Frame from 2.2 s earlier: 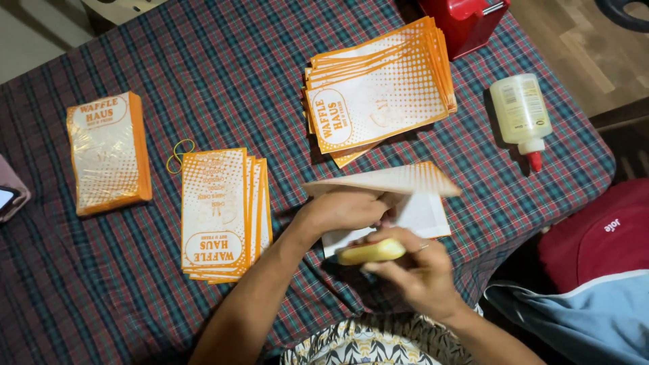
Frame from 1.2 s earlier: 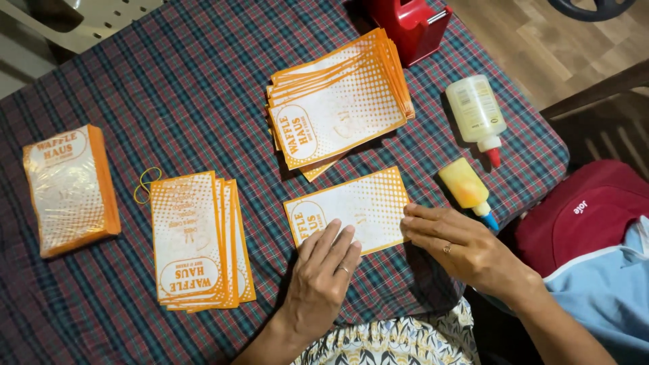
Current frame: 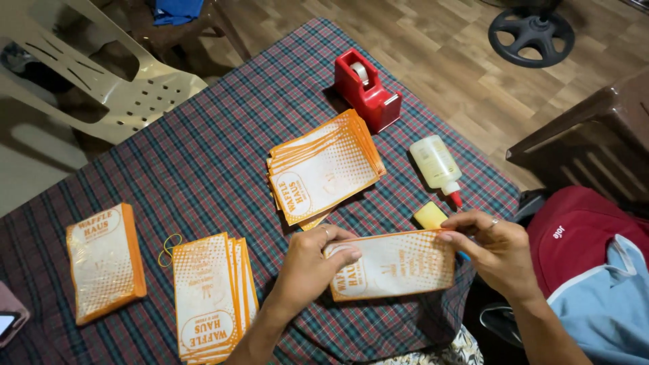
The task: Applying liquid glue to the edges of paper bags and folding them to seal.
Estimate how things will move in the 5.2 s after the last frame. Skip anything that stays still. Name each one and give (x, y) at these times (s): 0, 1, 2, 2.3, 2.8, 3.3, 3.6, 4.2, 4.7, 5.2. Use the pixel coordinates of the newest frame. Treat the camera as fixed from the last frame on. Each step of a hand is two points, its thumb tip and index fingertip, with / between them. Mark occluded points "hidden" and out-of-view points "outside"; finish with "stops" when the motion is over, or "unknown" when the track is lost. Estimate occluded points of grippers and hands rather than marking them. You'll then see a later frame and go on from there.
orange and white Waffle Haus paper bag: (391, 265) (398, 267) (387, 238) (366, 245) (365, 251) (365, 250) (365, 263) (400, 268) (394, 278) (393, 281)
left hand: (359, 253)/(356, 242) (358, 243)/(357, 242) (365, 241)/(364, 235) (367, 270)/(362, 263) (397, 271)/(395, 236) (412, 291)/(400, 243) (414, 330)/(401, 257) (410, 262)/(402, 259) (408, 263)/(401, 263) (407, 265)/(404, 267)
right hand: (443, 237)/(447, 228) (451, 242)/(457, 240) (437, 264)/(429, 252) (421, 287)/(416, 275) (442, 260)/(438, 251) (412, 293)/(407, 264) (414, 305)/(409, 277) (435, 257)/(429, 248) (427, 255)/(428, 251) (426, 258)/(429, 253)

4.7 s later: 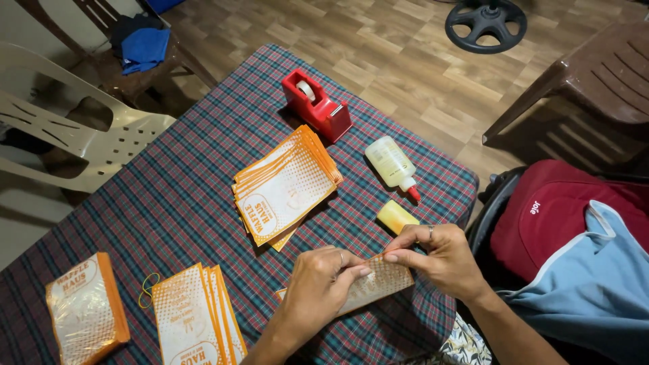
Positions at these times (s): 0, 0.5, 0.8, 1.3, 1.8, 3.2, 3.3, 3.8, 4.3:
orange and white Waffle Haus paper bag: (357, 286) (357, 289) (357, 289) (368, 271) (363, 272) (368, 293) (366, 291) (338, 262) (321, 282)
left hand: (369, 268)/(364, 269) (368, 270)/(367, 273) (368, 271)/(367, 274) (347, 263)/(347, 256) (313, 260)/(316, 259) (320, 279)/(312, 291) (312, 279)/(309, 290) (275, 265)/(281, 262) (280, 314)/(287, 307)
right hand: (385, 258)/(386, 253) (384, 260)/(387, 256) (384, 261)/(389, 258) (407, 244)/(413, 240) (411, 234)/(417, 235) (411, 244)/(417, 244) (408, 242)/(413, 242) (389, 234)/(390, 233) (395, 302)/(372, 293)

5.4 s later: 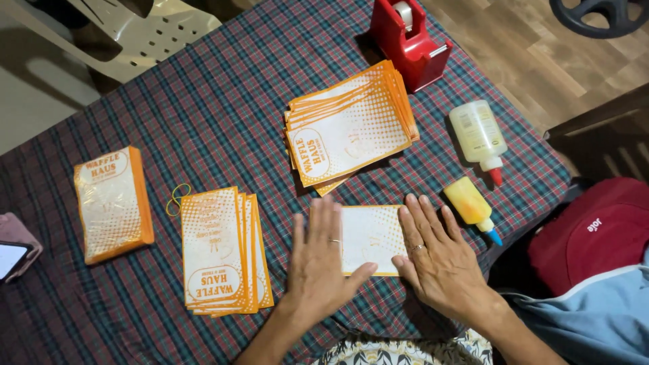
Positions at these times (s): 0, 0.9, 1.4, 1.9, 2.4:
orange and white Waffle Haus paper bag: (366, 240) (368, 241) (373, 236) (177, 214) (220, 236)
left hand: (377, 261)/(337, 202) (365, 264)/(316, 202) (385, 287)/(368, 223) (178, 263)/(171, 229) (210, 249)/(197, 236)
right hand: (395, 259)/(400, 210) (390, 295)/(400, 219) (435, 275)/(413, 256) (450, 253)/(441, 247) (452, 260)/(452, 252)

